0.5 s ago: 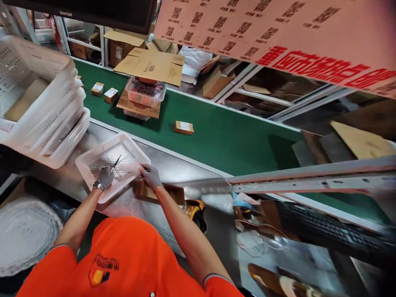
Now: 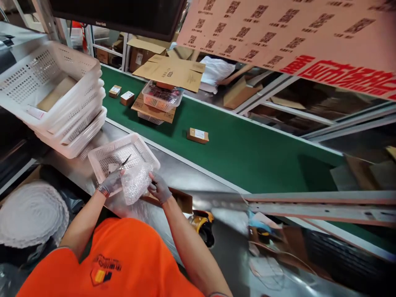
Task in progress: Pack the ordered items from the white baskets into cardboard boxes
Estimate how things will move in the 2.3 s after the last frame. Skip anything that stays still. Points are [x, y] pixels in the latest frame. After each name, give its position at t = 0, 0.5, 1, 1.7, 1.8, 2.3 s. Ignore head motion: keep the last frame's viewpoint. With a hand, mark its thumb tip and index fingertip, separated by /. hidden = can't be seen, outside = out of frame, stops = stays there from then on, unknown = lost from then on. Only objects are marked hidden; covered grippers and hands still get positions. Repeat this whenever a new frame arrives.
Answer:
clear bubble wrap bag: [136, 182] [127, 193] [117, 189] [116, 175] [116, 175] [130, 185]
small dark scissors: [124, 163] [124, 163] [124, 163] [132, 167] [133, 167] [142, 171]
left hand: [129, 170]/[127, 174] [124, 177]/[124, 178] [110, 173]/[110, 178] [104, 164]/[104, 169] [105, 163]/[105, 169] [127, 164]/[124, 172]
right hand: [147, 172]/[152, 179] [123, 179]/[122, 184] [113, 185]/[109, 177] [121, 169]/[124, 169] [124, 168]/[126, 168] [143, 173]/[145, 172]

